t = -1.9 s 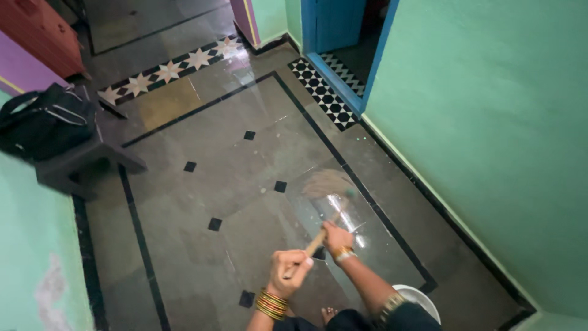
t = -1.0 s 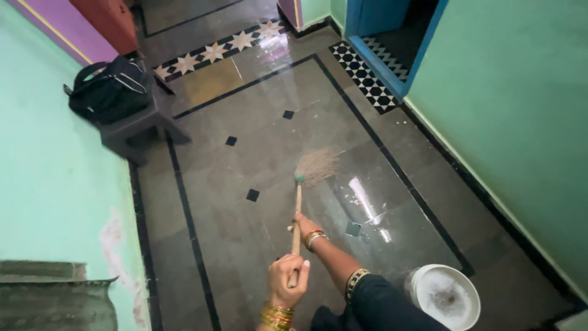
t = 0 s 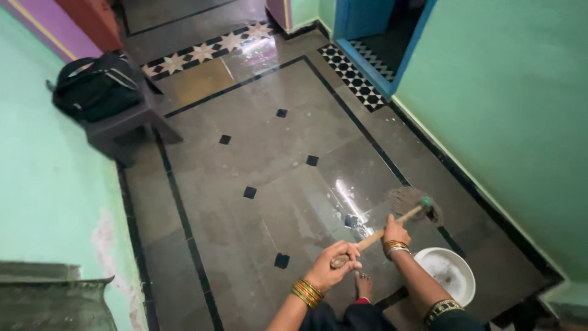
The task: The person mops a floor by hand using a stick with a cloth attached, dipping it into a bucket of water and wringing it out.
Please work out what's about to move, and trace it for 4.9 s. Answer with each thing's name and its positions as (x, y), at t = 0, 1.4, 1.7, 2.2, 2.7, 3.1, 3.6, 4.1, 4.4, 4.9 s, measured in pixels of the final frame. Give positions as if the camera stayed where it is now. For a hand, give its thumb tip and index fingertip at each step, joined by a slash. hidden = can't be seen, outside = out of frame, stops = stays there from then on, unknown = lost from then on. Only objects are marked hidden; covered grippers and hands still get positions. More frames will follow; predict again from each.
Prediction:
string mop with wooden handle: (401, 221) outside outside (176, 297) outside (237, 282) (339, 199) (279, 260) outside (285, 274)
left hand: (358, 266)/(351, 262) outside outside outside outside outside (342, 251)/(340, 252) (319, 320)/(319, 330) outside outside
right hand: (382, 228)/(386, 219) outside outside (200, 310)/(193, 303) outside (246, 303)/(243, 300) (325, 218)/(326, 217) (275, 253)/(275, 262) outside (286, 285)/(281, 278)

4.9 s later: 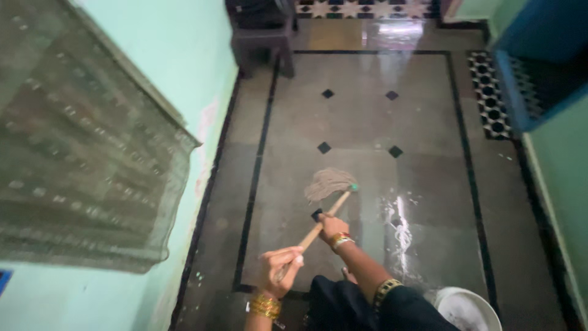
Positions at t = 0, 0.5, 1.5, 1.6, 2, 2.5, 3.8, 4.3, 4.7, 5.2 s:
string mop with wooden handle: (331, 212) (380, 234) (355, 239) (390, 243) (509, 282) (380, 262) (522, 259) (444, 253) (340, 264) (420, 252)
left hand: (300, 257)/(300, 255) (343, 265)/(341, 267) (277, 276)/(284, 288) (324, 267)/(330, 276) (473, 288)/(469, 295) (406, 325)/outside (525, 309)/(521, 307) outside (356, 323)/(361, 327) (373, 286)/(384, 286)
right hand: (321, 229)/(320, 221) (358, 233)/(363, 233) (325, 258)/(325, 253) (363, 254)/(362, 249) (463, 276)/(465, 272) (345, 268)/(347, 259) (477, 258)/(477, 258) (416, 253)/(412, 245) (321, 272)/(319, 262) (393, 256)/(393, 246)

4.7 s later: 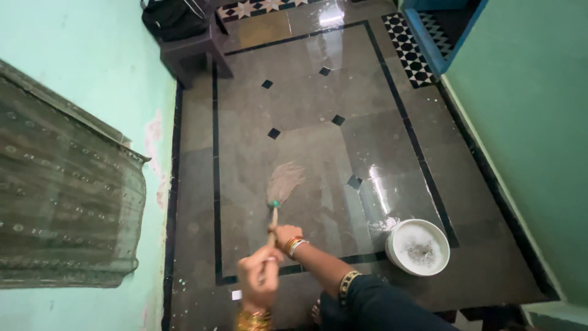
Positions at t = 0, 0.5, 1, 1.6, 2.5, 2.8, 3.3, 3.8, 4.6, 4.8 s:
string mop with wooden handle: (274, 222) (346, 193) (484, 204) (553, 246) (446, 164) (447, 164) (517, 247) (452, 186) (426, 162) (477, 176)
left hand: (271, 257)/(278, 259) (294, 228)/(304, 226) (446, 212)/(451, 218) (527, 221)/(527, 231) (470, 216)/(466, 220) (439, 191)/(443, 197) (485, 211)/(488, 219) (465, 209)/(462, 214) (472, 219)/(479, 216) (500, 238)/(510, 234)
right hand: (274, 239)/(270, 231) (335, 207)/(334, 198) (459, 219)/(460, 209) (509, 237)/(508, 237) (422, 171)/(416, 179) (414, 183)/(414, 177) (472, 247)/(479, 243) (428, 188)/(421, 190) (400, 177)/(402, 177) (444, 188)/(447, 188)

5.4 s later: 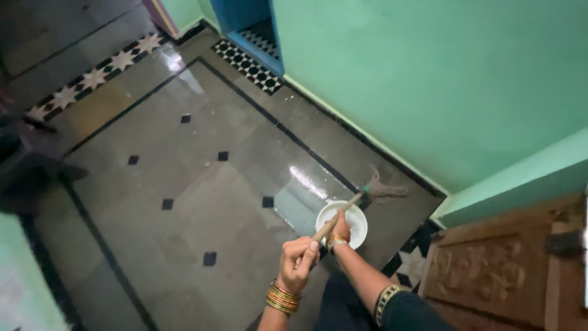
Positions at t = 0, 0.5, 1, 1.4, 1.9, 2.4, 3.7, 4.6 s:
string mop with wooden handle: (345, 209) (227, 280) (215, 286) (273, 237) (223, 283) (216, 273) (222, 311) (297, 196)
left hand: (314, 241)/(313, 259) (200, 325)/outside outside (228, 300)/(239, 310) (194, 314)/outside (258, 291)/(247, 302) (276, 308)/(272, 317) (278, 247)/(283, 245)
right hand: (341, 206)/(332, 213) (225, 290)/(233, 279) (224, 293)/(223, 288) (274, 247)/(276, 243) (228, 293)/(228, 283) (225, 279)/(225, 269) (234, 315)/(228, 309) (298, 205)/(295, 201)

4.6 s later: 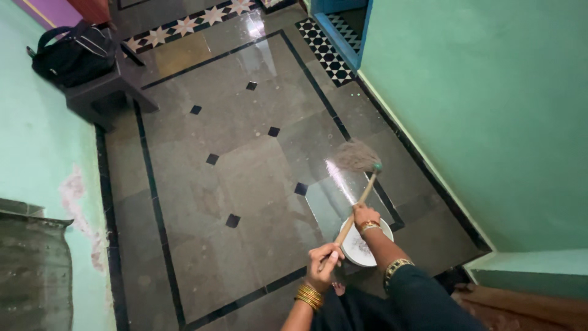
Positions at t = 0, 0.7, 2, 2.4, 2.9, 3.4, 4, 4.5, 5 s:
string mop with wooden handle: (360, 203) (252, 283) (242, 251) outside outside outside outside outside outside
left hand: (335, 252)/(340, 251) (243, 295)/(242, 305) (234, 326)/outside outside outside outside outside outside outside
right hand: (353, 210)/(351, 206) (240, 296)/(244, 289) (256, 249)/(254, 250) outside outside outside outside outside outside

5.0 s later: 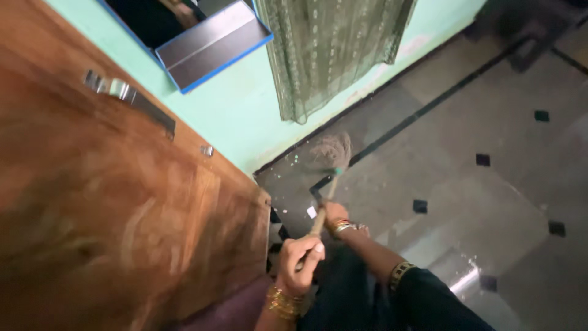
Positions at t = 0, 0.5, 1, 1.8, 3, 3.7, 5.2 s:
string mop with wooden handle: (329, 199) (255, 307) (340, 276) outside outside outside outside
left hand: (321, 246)/(318, 255) outside outside outside outside outside outside
right hand: (319, 212)/(319, 207) (244, 295)/(255, 289) (324, 264)/(327, 259) outside outside outside outside

